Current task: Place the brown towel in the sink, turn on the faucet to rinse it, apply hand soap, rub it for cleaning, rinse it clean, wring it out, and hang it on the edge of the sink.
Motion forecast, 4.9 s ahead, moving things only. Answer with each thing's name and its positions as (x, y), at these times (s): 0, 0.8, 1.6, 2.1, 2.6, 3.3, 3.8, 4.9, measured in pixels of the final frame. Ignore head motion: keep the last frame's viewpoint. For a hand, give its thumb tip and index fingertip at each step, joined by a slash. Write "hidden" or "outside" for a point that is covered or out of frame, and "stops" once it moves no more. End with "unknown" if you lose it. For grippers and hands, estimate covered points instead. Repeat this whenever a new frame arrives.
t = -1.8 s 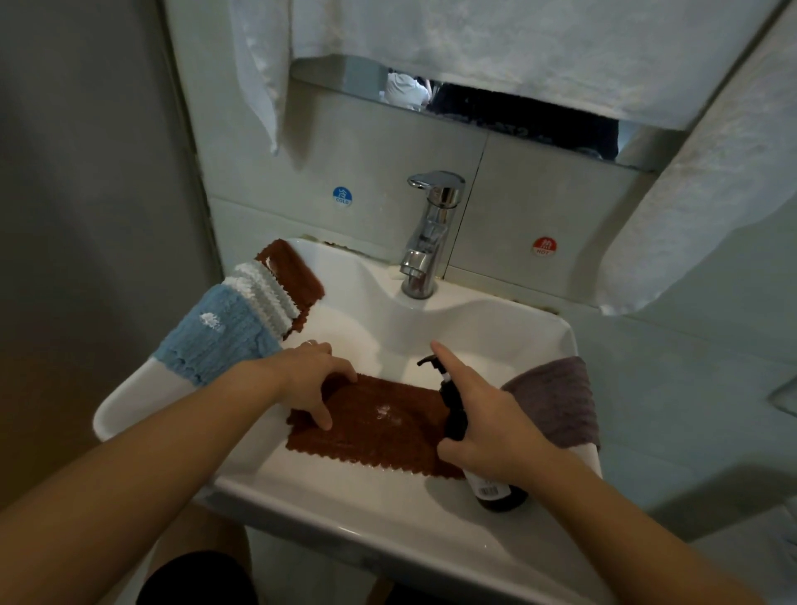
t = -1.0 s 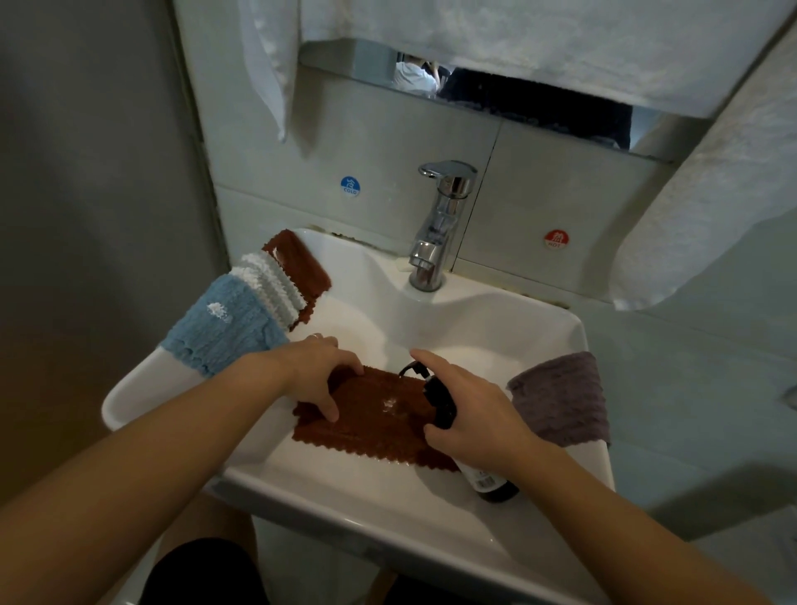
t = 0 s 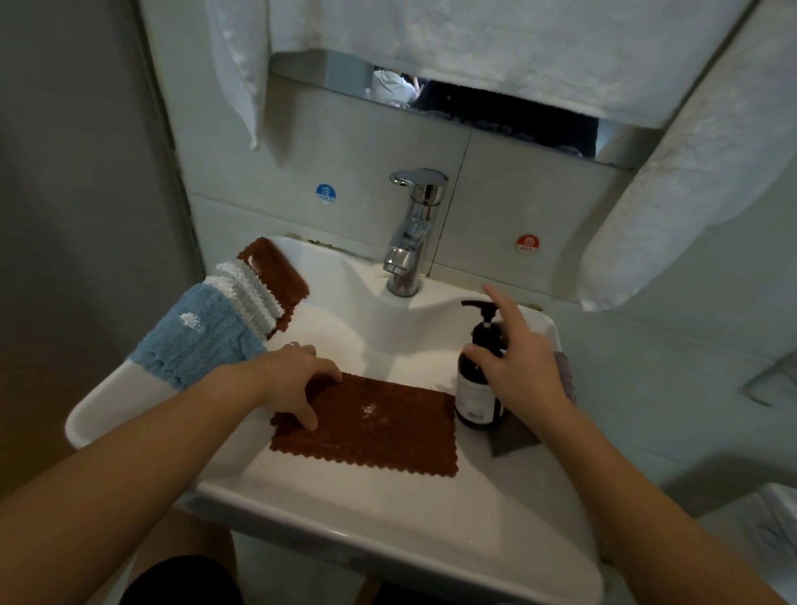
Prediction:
brown towel with scalloped edges: (367, 423) (369, 424) (367, 429) (377, 371) (390, 343) (387, 357) (393, 369) (394, 360)
black soap pump bottle: (481, 378) (486, 349) stops
left hand: (320, 425)/(345, 372) (322, 424)/(346, 369) (318, 422)/(332, 402) (367, 306)/(372, 347) (380, 283)/(392, 309) (384, 293)/(386, 316) (389, 298)/(404, 319) (392, 293)/(408, 328)
right hand: (466, 342)/(484, 280) (483, 331)/(517, 302) (421, 414)/(428, 413) (394, 333)/(379, 342) (414, 298)/(395, 314) (403, 309)/(388, 320) (415, 284)/(397, 298) (421, 293)/(404, 309)

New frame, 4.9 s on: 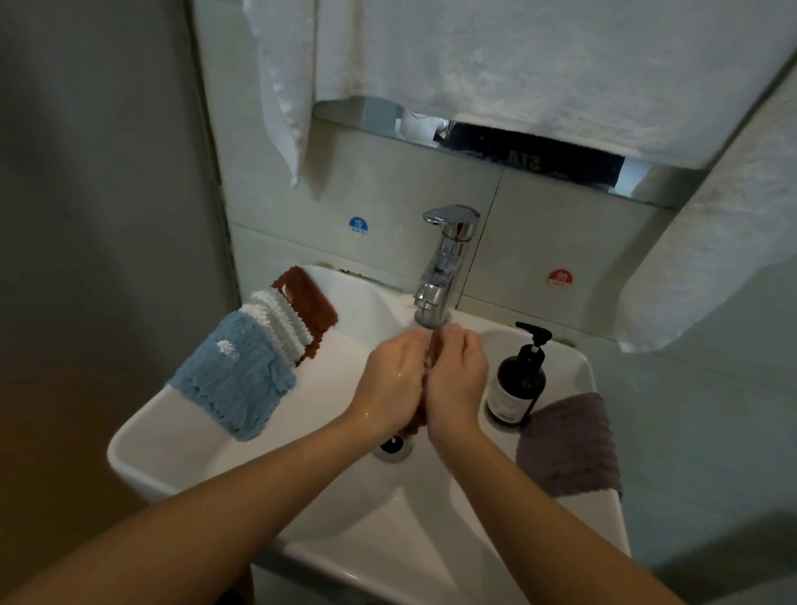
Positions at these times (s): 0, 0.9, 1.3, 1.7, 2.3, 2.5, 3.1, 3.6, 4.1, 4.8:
brown towel with scalloped edges: (422, 397) (411, 413) (423, 411) (419, 418) (422, 412) (401, 403) (411, 396) (391, 401) (400, 388) (400, 419)
left hand: (422, 329)/(436, 365) (417, 322)/(422, 349) (425, 323)/(436, 340) (417, 328)/(427, 347) (414, 330)/(425, 355) (391, 306)/(405, 335) (402, 316)/(411, 344) (385, 357)/(403, 346) (384, 364)/(384, 371) (413, 331)/(420, 335)
right hand: (450, 328)/(433, 345) (437, 335)/(423, 346) (446, 320)/(430, 332) (437, 338)/(427, 349) (441, 316)/(430, 323) (415, 354)/(406, 370) (419, 343)/(418, 364) (406, 357)/(405, 336) (451, 347)/(448, 357) (424, 349)/(416, 364)

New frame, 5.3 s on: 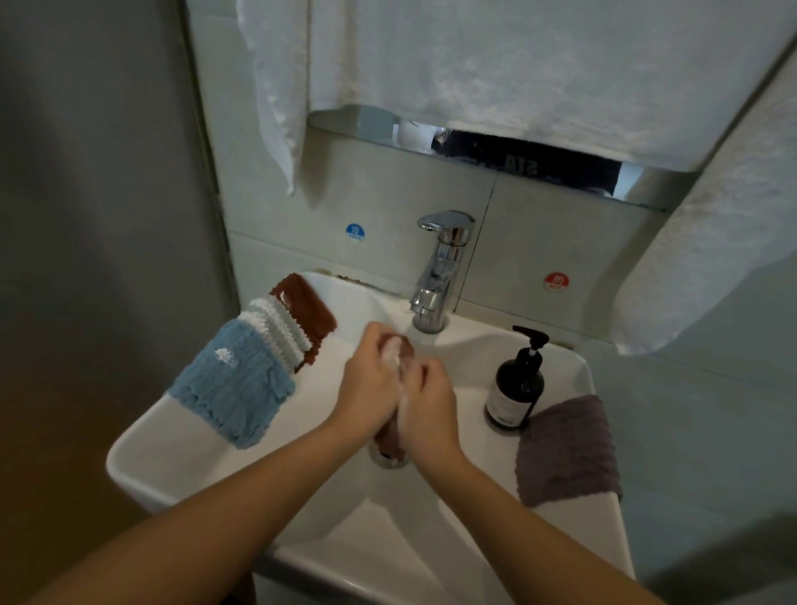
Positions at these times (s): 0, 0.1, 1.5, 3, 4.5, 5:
brown towel with scalloped edges: (392, 418) (392, 417) (400, 427) (404, 397) (391, 398) (414, 405)
left hand: (398, 340)/(404, 342) (396, 338)/(401, 341) (411, 329)/(415, 346) (391, 400)/(411, 350) (385, 332)/(395, 360) (426, 337)/(424, 353)
right hand: (412, 360)/(404, 373) (409, 349)/(403, 365) (418, 358)/(410, 373) (416, 370)/(400, 365) (399, 351)/(391, 367) (432, 349)/(421, 358)

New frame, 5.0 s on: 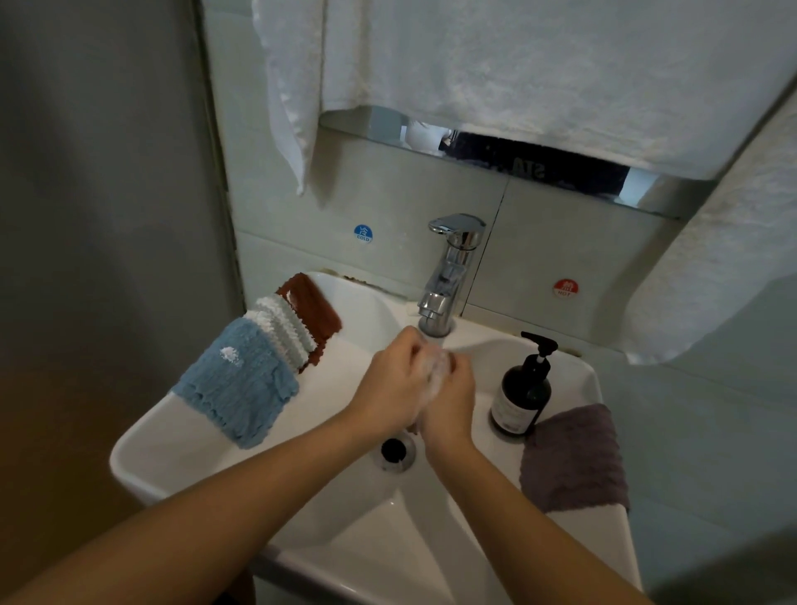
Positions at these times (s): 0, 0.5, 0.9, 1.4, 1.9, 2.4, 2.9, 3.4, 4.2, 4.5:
brown towel with scalloped edges: (420, 409) (404, 399) (396, 415) (412, 408) (427, 403) (401, 392) (420, 416) (419, 416) (417, 376) (398, 402)
left hand: (434, 341)/(431, 358) (398, 334)/(409, 345) (393, 327)/(397, 349) (412, 337)/(418, 345) (431, 344)/(434, 355) (398, 341)/(392, 341) (410, 283)/(452, 244) (422, 268)/(459, 230) (393, 388)/(399, 380) (393, 331)/(410, 362)
right hand: (439, 354)/(427, 362) (412, 364)/(406, 382) (400, 353)/(395, 376) (419, 349)/(407, 365) (443, 342)/(429, 354) (446, 339)/(437, 353) (441, 347)/(431, 368) (441, 347)/(428, 369) (477, 338)/(455, 349) (413, 358)/(400, 369)

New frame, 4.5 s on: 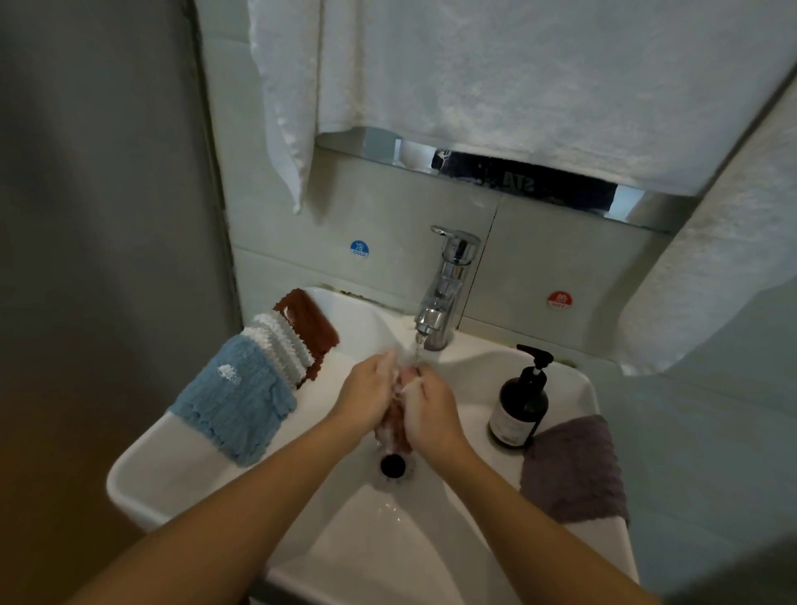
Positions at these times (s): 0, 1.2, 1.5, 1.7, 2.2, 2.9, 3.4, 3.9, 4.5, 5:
brown towel with scalloped edges: (396, 417) (402, 425) (417, 406) (388, 435) (398, 408) (400, 418) (397, 410) (421, 400) (387, 423) (414, 415)
left hand: (390, 345)/(407, 377) (407, 362)/(413, 370) (418, 369)/(419, 382) (391, 355)/(391, 376) (387, 343)/(388, 357) (392, 428)/(399, 408) (390, 355)/(396, 366) (411, 360)/(424, 374) (382, 355)/(389, 358) (410, 358)/(417, 375)
right hand: (411, 372)/(398, 383) (417, 380)/(398, 392) (445, 358)/(429, 367) (399, 372)/(390, 394) (401, 365)/(395, 386) (423, 381)/(406, 383) (412, 362)/(397, 381) (449, 355)/(428, 362) (396, 380)/(383, 392) (430, 357)/(420, 364)

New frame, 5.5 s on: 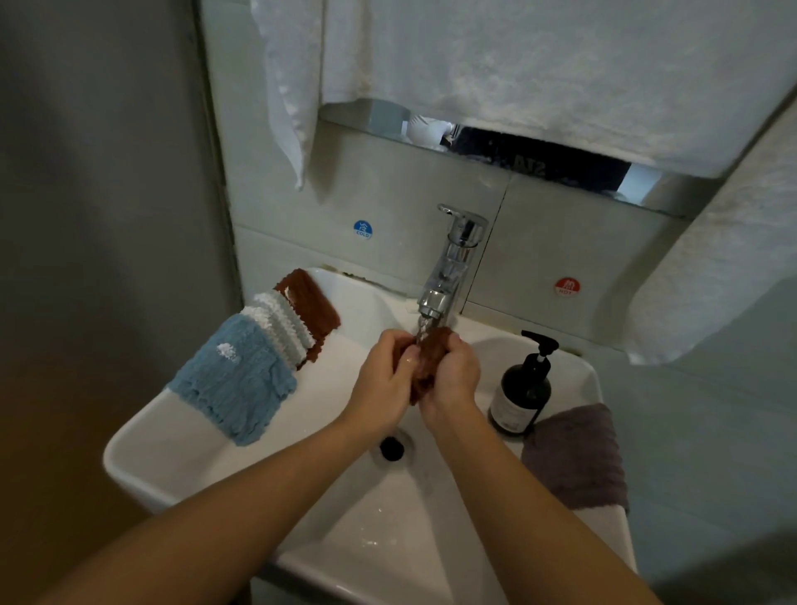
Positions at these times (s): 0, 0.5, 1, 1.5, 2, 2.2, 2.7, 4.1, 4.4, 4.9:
brown towel with scalloped edges: (427, 363) (390, 384) (417, 393) (399, 410) (407, 401) (407, 389) (402, 379) (424, 376) (414, 383) (398, 390)
left hand: (411, 342)/(420, 343) (383, 324)/(388, 335) (413, 338)/(420, 349) (399, 336)/(402, 348) (391, 371)/(412, 350) (403, 386)/(412, 346) (380, 340)/(387, 352) (426, 350)/(421, 356) (417, 342)/(414, 353) (388, 329)/(396, 337)
right hand: (441, 337)/(421, 336) (396, 355)/(389, 372) (439, 334)/(422, 345) (407, 370)/(397, 389) (405, 368)/(403, 349) (427, 364)/(408, 345) (452, 367)/(437, 364) (444, 358)/(425, 355) (427, 351)/(409, 360) (405, 363)/(392, 384)

